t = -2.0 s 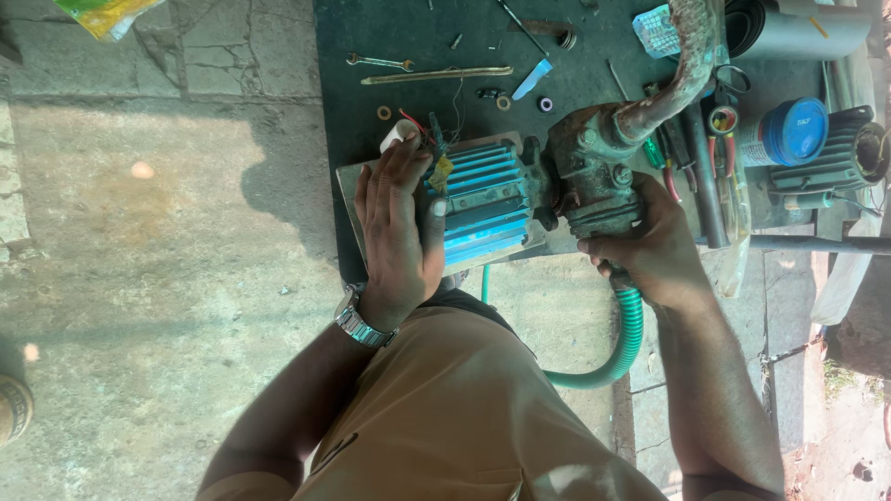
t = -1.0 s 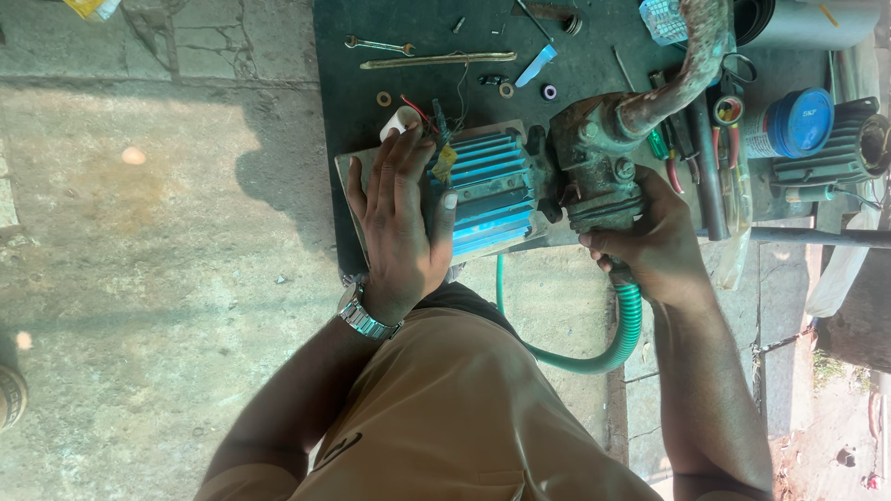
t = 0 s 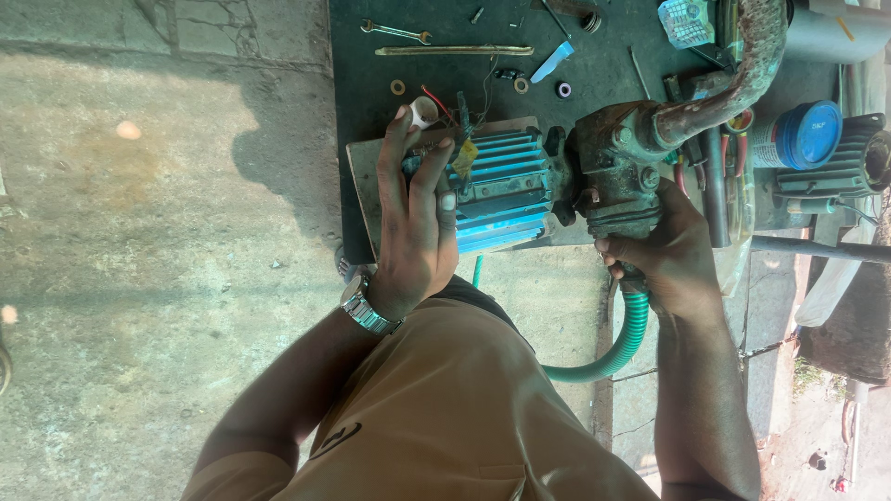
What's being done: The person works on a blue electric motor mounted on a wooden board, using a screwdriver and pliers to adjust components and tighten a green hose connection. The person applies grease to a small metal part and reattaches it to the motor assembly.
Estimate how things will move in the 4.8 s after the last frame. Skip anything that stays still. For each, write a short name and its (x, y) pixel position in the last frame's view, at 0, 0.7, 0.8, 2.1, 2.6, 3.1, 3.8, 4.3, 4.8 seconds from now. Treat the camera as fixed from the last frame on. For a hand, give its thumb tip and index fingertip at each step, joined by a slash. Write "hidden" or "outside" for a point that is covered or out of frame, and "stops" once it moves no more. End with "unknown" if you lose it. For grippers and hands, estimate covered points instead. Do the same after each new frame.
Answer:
blue electric motor and pump assembly with pipe and green hose: (543, 181) (544, 180) (543, 179) (534, 174) (531, 174) (529, 173) (531, 174) (528, 179) (523, 182)
left hand: (441, 184)/(448, 138) (452, 193)/(447, 141) (454, 192)/(446, 141) (453, 192)/(445, 138) (447, 195)/(437, 142) (447, 195)/(436, 143) (448, 195)/(437, 147) (447, 195)/(433, 149) (433, 183)/(428, 144)
right hand: (599, 243)/(619, 187) (602, 246)/(623, 187) (602, 245)/(623, 188) (592, 239)/(619, 175) (594, 236)/(621, 172) (588, 239)/(612, 173) (587, 244)/(612, 188) (582, 250)/(609, 190) (577, 254)/(607, 200)

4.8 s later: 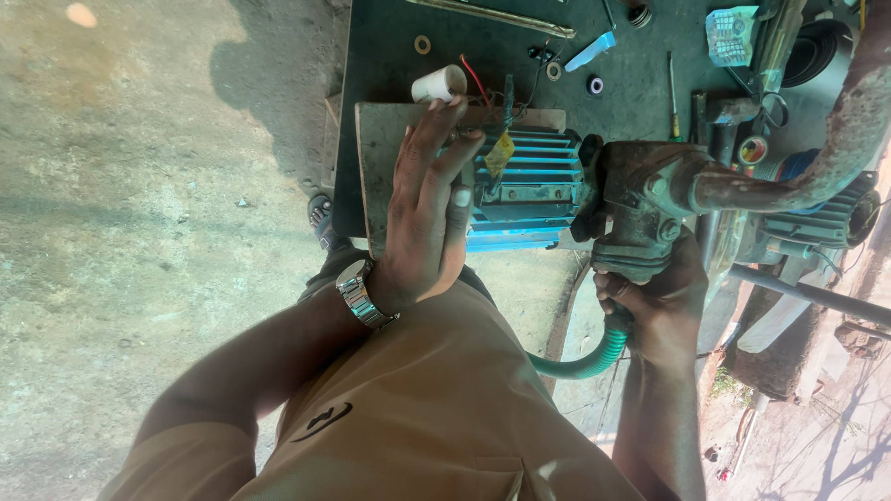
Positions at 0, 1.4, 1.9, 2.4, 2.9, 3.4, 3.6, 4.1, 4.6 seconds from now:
blue electric motor and pump assembly with pipe and green hose: (565, 192) (603, 181) (634, 218) (665, 255) (550, 195) (624, 240) (635, 237) (685, 230) (682, 208)
right hand: (599, 274)/(640, 224) (632, 205)/(638, 147) unknown

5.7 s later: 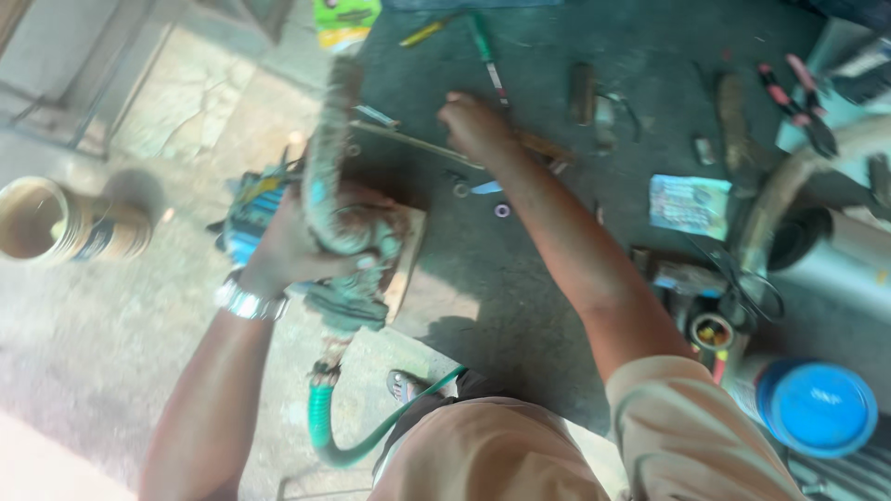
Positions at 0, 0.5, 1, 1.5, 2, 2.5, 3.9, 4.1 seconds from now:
blue electric motor and pump assembly with pipe and green hose: (327, 244) (333, 247) (368, 236) (381, 238) (377, 244) (352, 263) (320, 281) (315, 272)
small metal bolt: hidden hidden (535, 245) (427, 222) (412, 222) hidden hidden hidden
left hand: (367, 264)/(372, 207) (389, 259)/(389, 199) (397, 252)/(401, 193) (407, 248)/(399, 191) (397, 254)/(393, 195) (386, 262)/(384, 211) (385, 276)/(360, 237) (387, 266)/(368, 219)
right hand: (451, 134)/(444, 122) (489, 170)/(494, 164) (534, 246)/(535, 236) (433, 227)/(434, 219) (413, 226)/(418, 223) (416, 235)/(411, 228) (424, 228)/(408, 208) (423, 225)/(405, 196)

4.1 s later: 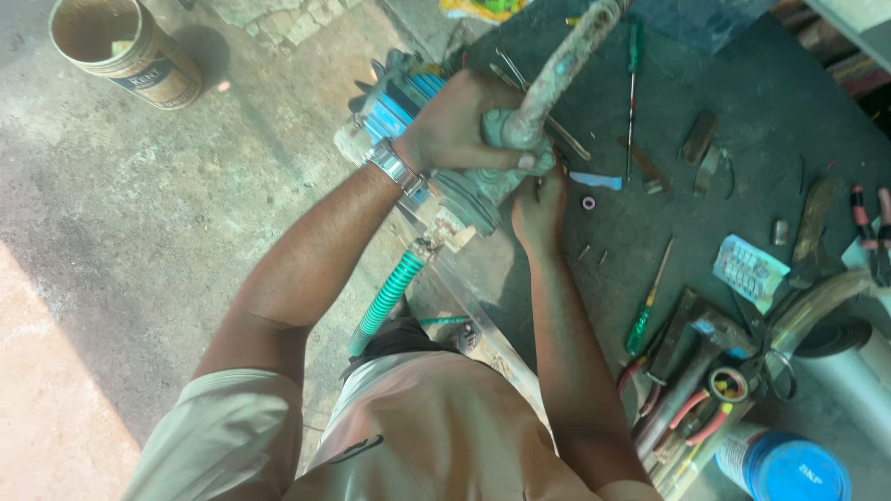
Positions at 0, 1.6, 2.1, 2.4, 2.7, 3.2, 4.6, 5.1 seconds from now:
blue electric motor and pump assembly with pipe and green hose: (452, 146) hidden hidden hidden (437, 117) (447, 120) (454, 122) (432, 113)

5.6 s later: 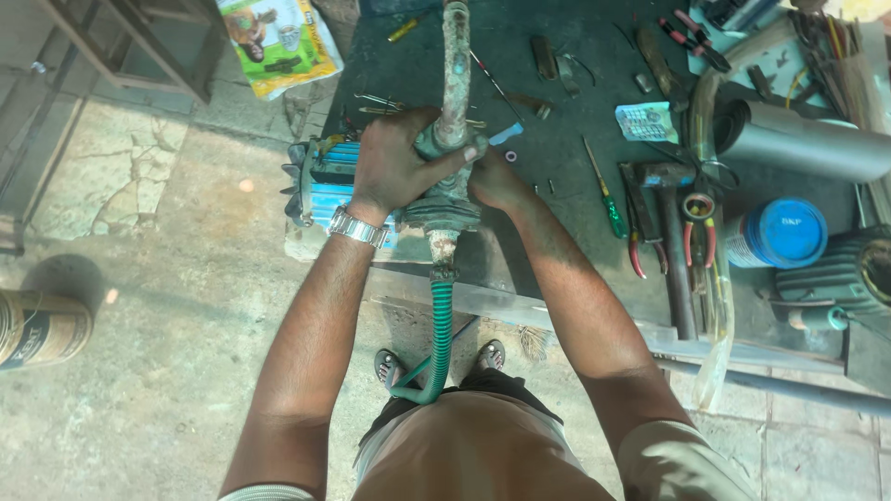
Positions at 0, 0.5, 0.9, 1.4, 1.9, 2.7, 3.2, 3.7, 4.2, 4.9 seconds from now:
blue electric motor and pump assembly with pipe and green hose: (400, 184) (428, 182) (444, 179) (443, 179) (454, 172) (458, 172) (447, 172) stops
small metal bolt: (551, 186) (551, 186) (551, 186) (551, 186) (551, 186) (571, 183) (605, 177) (676, 220) (637, 189) hidden
left hand: (472, 153)/(446, 113) (488, 147)/(471, 122) (491, 143)/(476, 123) (496, 145)/(481, 121) (503, 142)/(487, 121) (504, 139)/(488, 119) (494, 140)/(481, 120) stops
right hand: (455, 162)/(446, 136) (453, 154)/(447, 134) (457, 153)/(453, 122) (462, 151)/(455, 121) (461, 154)/(454, 127) (574, 184)/(584, 178) (615, 176)/(610, 155) (705, 218)/(690, 202) (620, 187)/(620, 184) (545, 179)/(545, 170)

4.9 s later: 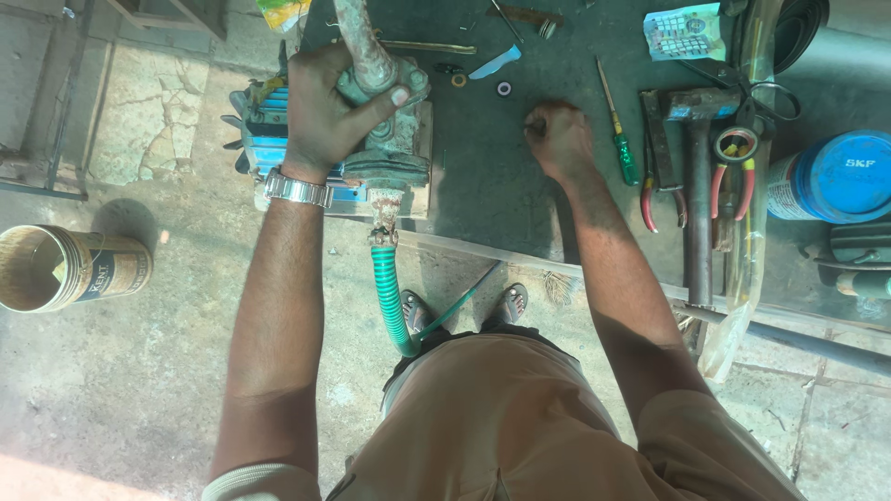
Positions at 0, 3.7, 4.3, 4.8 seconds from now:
right hand: (526, 130)/(527, 119) (453, 162)/(443, 169) (447, 157)/(438, 160) (462, 167)/(444, 172)

